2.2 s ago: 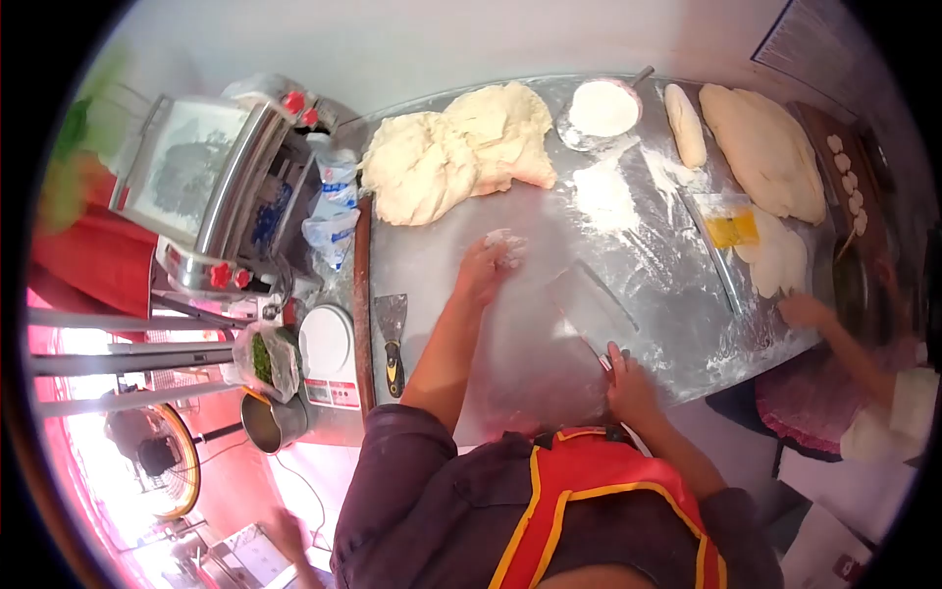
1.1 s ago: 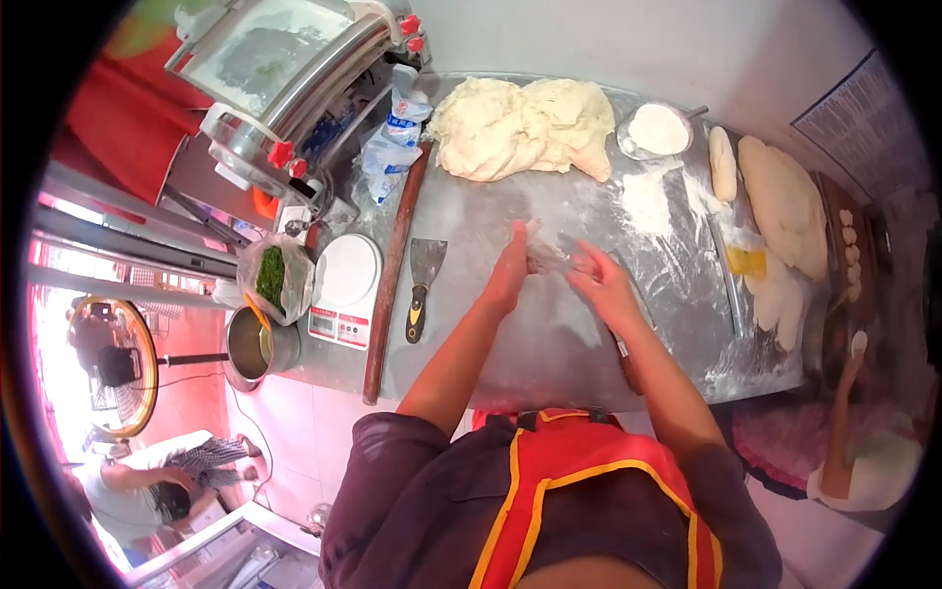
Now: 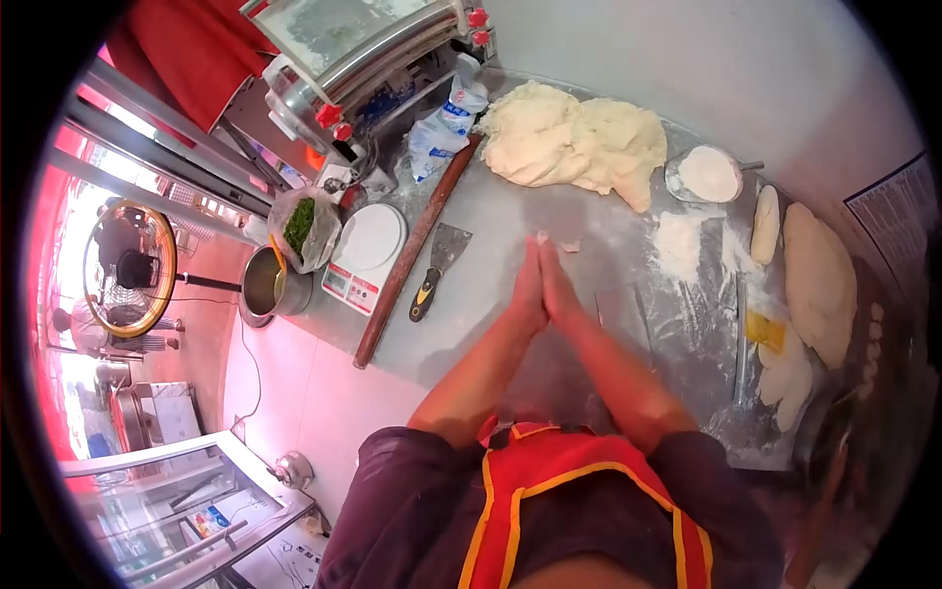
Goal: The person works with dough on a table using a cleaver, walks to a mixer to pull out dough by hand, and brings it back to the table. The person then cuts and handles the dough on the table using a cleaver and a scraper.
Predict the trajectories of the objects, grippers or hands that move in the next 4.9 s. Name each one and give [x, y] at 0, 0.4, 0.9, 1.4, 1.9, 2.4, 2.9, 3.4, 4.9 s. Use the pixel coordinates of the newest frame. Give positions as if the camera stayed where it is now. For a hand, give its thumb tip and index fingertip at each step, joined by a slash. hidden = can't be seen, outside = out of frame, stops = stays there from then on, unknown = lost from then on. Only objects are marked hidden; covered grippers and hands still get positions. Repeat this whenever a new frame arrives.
left hand: [522, 237]/[549, 239] [529, 234]/[560, 232] [563, 248]/[559, 231] [547, 237]/[558, 237] [564, 255]/[564, 236] [542, 211]/[560, 218] [539, 215]/[551, 220] [567, 239]/[575, 240] [563, 224]/[561, 220]
right hand: [544, 249]/[547, 236] [553, 229]/[560, 215] [548, 240]/[548, 252] [559, 221]/[546, 229] [554, 217]/[549, 223] [552, 230]/[541, 243] [568, 227]/[560, 229] [583, 227]/[556, 236] [652, 350]/[647, 342]

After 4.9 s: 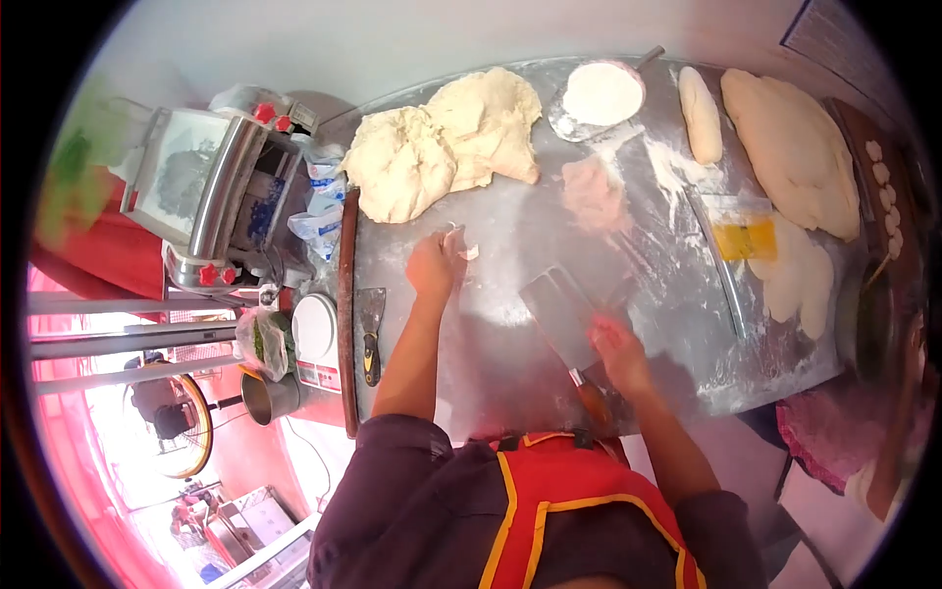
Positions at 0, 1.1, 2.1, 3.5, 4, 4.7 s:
yellow-handled dough scraper: [742, 231] [742, 231] [742, 231] [767, 202] [482, 268] [395, 302]
left hand: [447, 245]/[446, 240] [550, 251]/[555, 215] [514, 219]/[501, 211] [618, 258]/[597, 223] [447, 234]/[500, 216] [381, 259]/[402, 237]
right hand: [598, 332]/[594, 322] [607, 366]/[606, 354] [622, 384]/[620, 371] [778, 237]/[780, 218] [496, 314]/[507, 297] [409, 310]/[403, 293]

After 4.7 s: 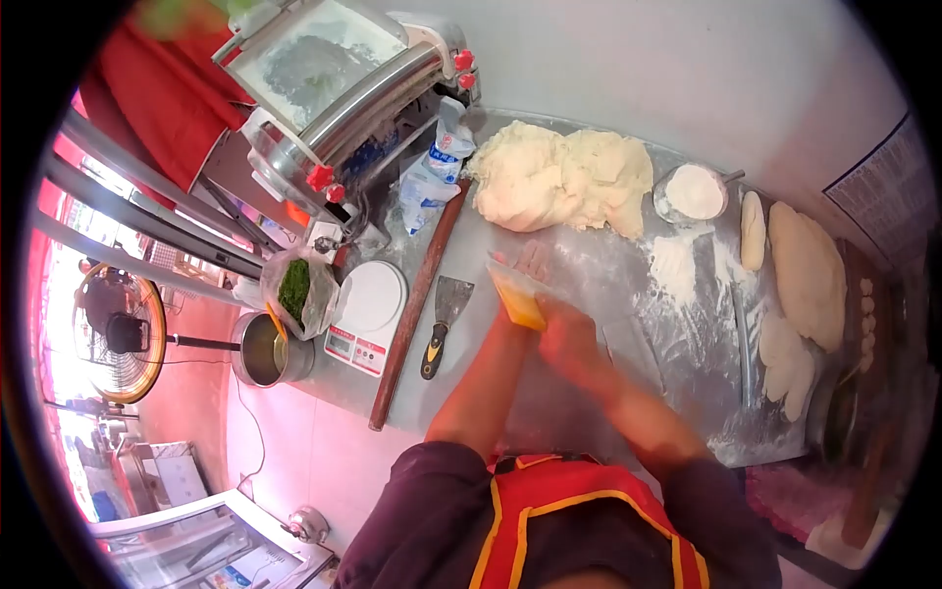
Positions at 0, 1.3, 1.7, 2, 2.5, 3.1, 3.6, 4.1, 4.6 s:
yellow-handled dough scraper: [518, 299] [585, 244] [546, 251] [559, 252] [540, 269] [553, 254] [556, 264] [559, 263] [556, 280]
left hand: [503, 255]/[533, 243] [549, 257]/[530, 222] [559, 269]/[558, 249] [540, 269]/[537, 232] [531, 268]/[525, 241] [492, 228]/[537, 216] [514, 227]/[504, 198] [478, 224]/[494, 203] [523, 243]/[518, 208]
right hand: [548, 310]/[543, 293] [589, 268]/[579, 243] [568, 271]/[557, 246] [580, 276]/[572, 251] [568, 280]/[562, 261] [572, 279]/[565, 257] [586, 282]/[574, 260] [584, 292]/[579, 271] [579, 293]/[573, 276]

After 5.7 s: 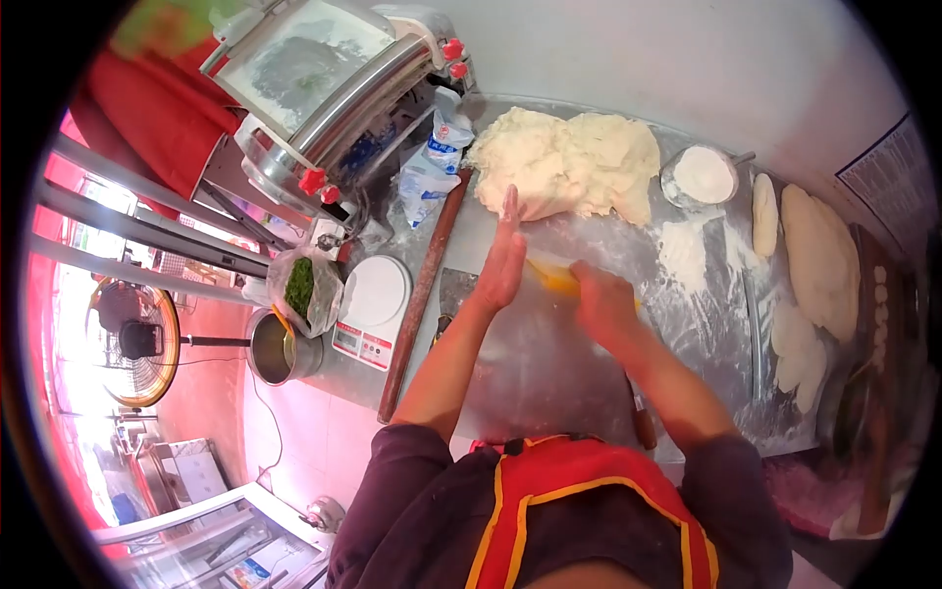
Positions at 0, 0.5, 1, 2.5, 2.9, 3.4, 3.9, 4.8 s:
yellow-handled dough scraper: [559, 278] [581, 241] [614, 236] [584, 346] stops
left hand: [524, 236]/[510, 193] [515, 212]/[507, 197] [554, 244]/[556, 249] [524, 237]/[553, 228] [591, 280]/[565, 240] [568, 295]/[565, 254] [565, 307]/[567, 254] [566, 300]/[565, 291]
right hand: [581, 285]/[580, 281] [597, 268]/[597, 254] [616, 248]/[616, 233] [543, 220]/[538, 227] [559, 230]/[555, 250] [556, 244]/[547, 247] [561, 238]/[547, 242] [542, 246]/[544, 253]

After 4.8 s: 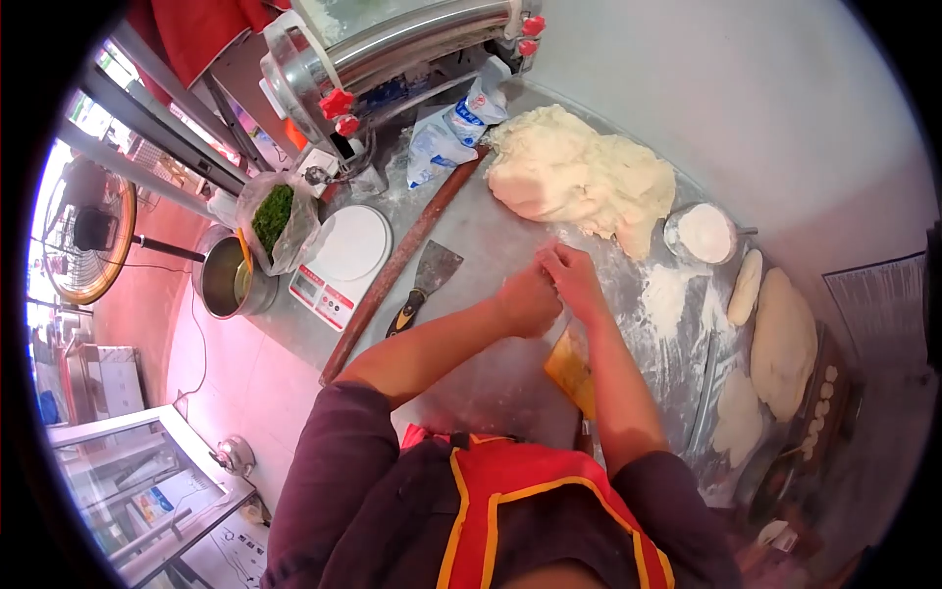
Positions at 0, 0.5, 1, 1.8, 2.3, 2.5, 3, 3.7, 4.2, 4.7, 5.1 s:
yellow-handled dough scraper: [571, 368] [571, 368] [571, 368] [571, 368] [571, 368] [571, 368] [571, 368] [571, 368] [571, 368] [586, 375] [543, 378]
left hand: [552, 312]/[552, 303] [559, 332]/[546, 317] [552, 310]/[562, 293] [548, 307]/[563, 273] [536, 307]/[552, 281] [552, 302]/[563, 281] [554, 254]/[566, 265] [570, 272]/[576, 252] [539, 266]/[551, 278] [510, 248]/[533, 247] [492, 249]/[512, 234]
right hand: [547, 253]/[545, 260] [559, 253]/[550, 253] [551, 252]/[537, 265] [555, 255]/[552, 246] [551, 260]/[543, 262] [572, 244]/[551, 252] [573, 238]/[556, 248] [572, 246]/[560, 253] [588, 260]/[580, 275] [581, 396]/[596, 362] [564, 389]/[560, 355]

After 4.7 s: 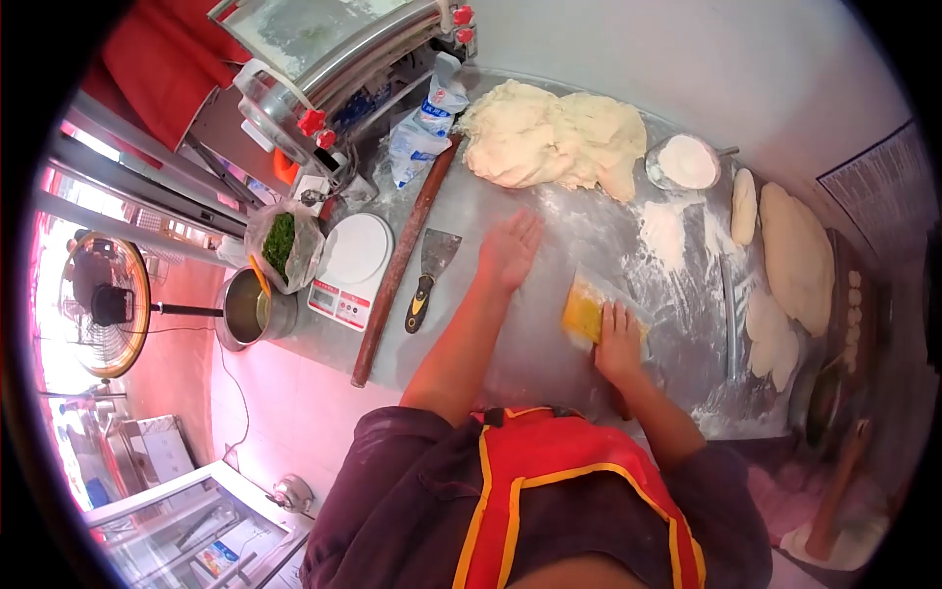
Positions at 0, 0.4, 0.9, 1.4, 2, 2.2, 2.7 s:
yellow-handled dough scraper: [598, 312] [536, 292] [524, 285] [520, 261] [496, 256] [496, 179] [557, 184]
left hand: [497, 212]/[520, 209] [475, 210]/[494, 198] [479, 218]/[465, 183] [403, 265]/[400, 244] [381, 283]/[393, 257] [378, 292]/[391, 268] [406, 310]/[417, 288]
right hand: [603, 342]/[609, 304] [575, 324]/[560, 289] [560, 305]/[545, 269] [536, 277]/[531, 264] [514, 262]/[514, 246] [513, 193]/[514, 180] [571, 200]/[566, 184]

